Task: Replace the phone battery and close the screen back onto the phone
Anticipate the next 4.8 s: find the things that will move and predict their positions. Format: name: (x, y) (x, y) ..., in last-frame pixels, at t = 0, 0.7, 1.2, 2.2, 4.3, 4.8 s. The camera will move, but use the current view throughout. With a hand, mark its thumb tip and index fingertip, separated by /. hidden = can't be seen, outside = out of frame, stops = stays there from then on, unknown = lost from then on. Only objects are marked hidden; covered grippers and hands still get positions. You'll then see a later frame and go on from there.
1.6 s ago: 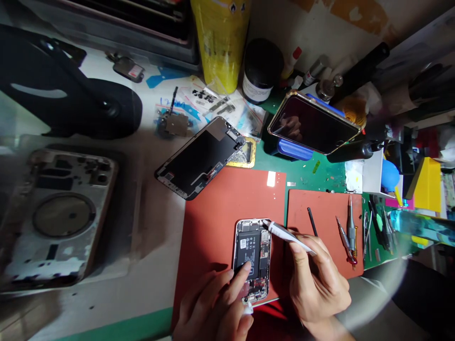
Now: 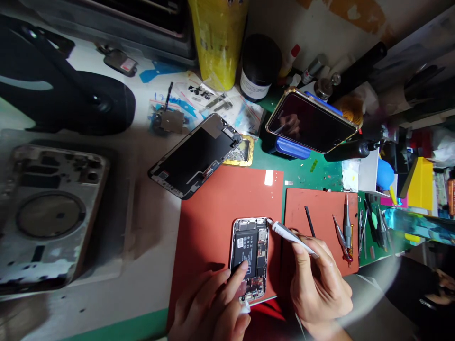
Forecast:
glue tube: (293, 239) (290, 243) (290, 245) (297, 254) (148, 325) (158, 306)
small white glue cap: (245, 308) (245, 308) (245, 307) (245, 307) outside outside
left hand: (229, 306)/(237, 311) (232, 308)/(237, 313) (233, 307)/(238, 312) (231, 307)/(235, 314) (146, 331)/(158, 318) (156, 320)/(159, 290)
right hand: (295, 247)/(296, 245) (293, 253)/(295, 247) (293, 254)/(295, 248) (299, 263)/(302, 257) outside outside

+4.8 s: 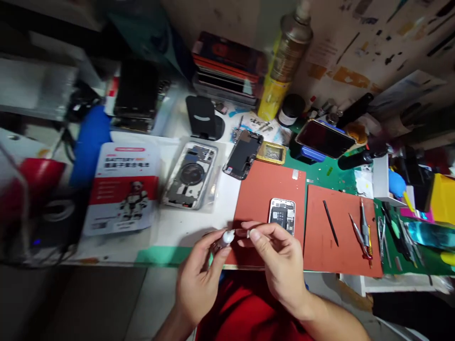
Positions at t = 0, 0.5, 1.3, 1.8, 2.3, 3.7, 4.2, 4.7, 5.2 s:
glue tube: (221, 242) (219, 249) (221, 248) (221, 248) (221, 247) (215, 263) (224, 276) (394, 200) (375, 188)
small white glue cap: (250, 233) (247, 234) (249, 234) (249, 235) (250, 234) (230, 260) (228, 274) (390, 182) hidden
left hand: (221, 248)/(220, 235) (223, 249)/(227, 235) (225, 248)/(229, 235) (225, 249)/(229, 235) (226, 248)/(230, 235) (213, 274)/(226, 259) unknown
right hand: (250, 234)/(248, 236) (250, 232)/(247, 236) (252, 231)/(249, 236) (251, 232)/(249, 236) (253, 232)/(251, 237) (224, 270)/(233, 267) (224, 262)/(241, 286) (404, 207)/(378, 216) (384, 190)/(378, 193)

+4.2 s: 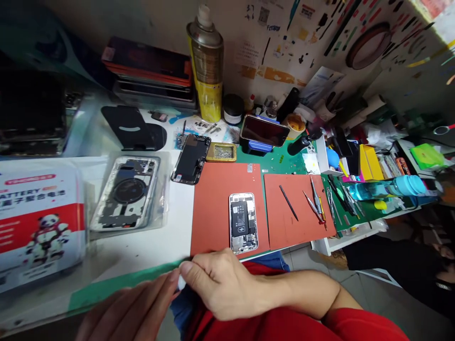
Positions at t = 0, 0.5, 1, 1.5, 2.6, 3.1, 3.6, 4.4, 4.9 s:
open phone body with black battery: (243, 223) (243, 223) (243, 223) (243, 223) (244, 232) (235, 227) (234, 231) (233, 227) (233, 227)
glue tube: (178, 284) (327, 172) (321, 166) hidden hidden hidden hidden hidden hidden
small white glue cap: (183, 281) (321, 159) hidden hidden hidden hidden hidden hidden hidden
right hand: (176, 271)/(200, 287) (332, 176)/(321, 188) (326, 167)/(324, 170) (322, 171)/(323, 177) (292, 243)/(290, 241) (273, 239)/(269, 246) (269, 235)/(266, 246) (267, 240)/(262, 250) (267, 242)/(262, 250)

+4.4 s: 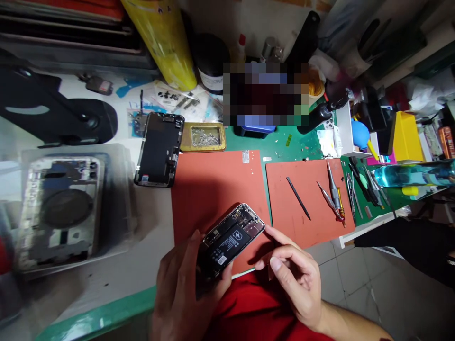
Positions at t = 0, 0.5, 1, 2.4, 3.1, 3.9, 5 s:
black phone screen panel: (159, 150) (159, 150) (159, 150) (161, 140) (159, 137) (244, 197) (219, 221)
left hand: (219, 258)/(200, 232) (219, 261)/(195, 239) (222, 256)/(199, 234) (176, 161)/(132, 124) (182, 152)/(143, 119) (223, 213)/(233, 175) (206, 235)/(209, 224)
right hand: (273, 259)/(267, 273) (273, 263)/(267, 276) (273, 260)/(266, 272) (306, 248)/(297, 253) (307, 252)/(296, 254) (315, 239)/(306, 213) (258, 214)/(260, 204)

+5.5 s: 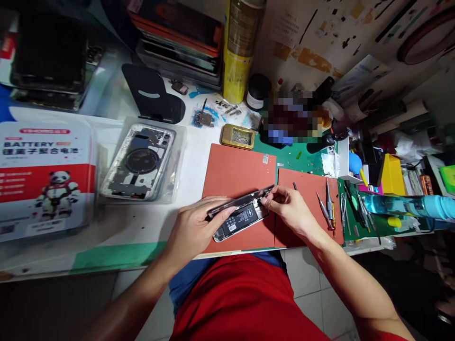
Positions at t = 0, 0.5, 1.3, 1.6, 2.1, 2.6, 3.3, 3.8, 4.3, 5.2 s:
right hand: (261, 199)/(269, 203) (258, 198)/(265, 196) (258, 196)/(267, 197) (257, 196)/(265, 196) (256, 196)/(266, 197) (256, 197)/(265, 196) (256, 197)/(266, 195) (256, 196)/(263, 193) (256, 205)/(257, 213) (235, 209)/(238, 217)

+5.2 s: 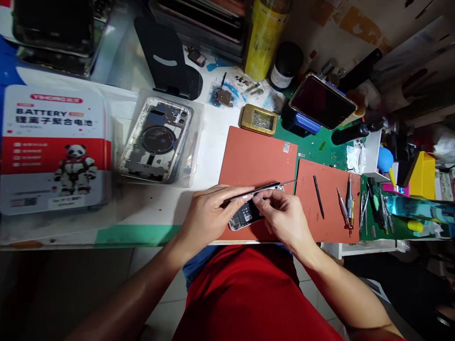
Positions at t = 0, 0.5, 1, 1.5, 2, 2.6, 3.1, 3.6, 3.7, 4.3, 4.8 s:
left hand: (245, 196)/(254, 189) (246, 196)/(254, 189) (247, 193)/(252, 188) (247, 193)/(253, 187) (245, 196)/(254, 190) (239, 200)/(252, 180) (234, 203)/(261, 200) (234, 203)/(263, 198) (234, 203)/(261, 198) (240, 203)/(258, 195) (239, 202)/(259, 195)
right hand: (254, 198)/(255, 206) (254, 197)/(254, 205) (263, 215)/(253, 211) (254, 219)/(244, 207) (248, 226)/(246, 219) (246, 225)/(246, 217) (242, 227)/(245, 217) (241, 228)/(244, 217) (241, 228)/(244, 218) (248, 226)/(246, 218) (246, 231)/(245, 223)

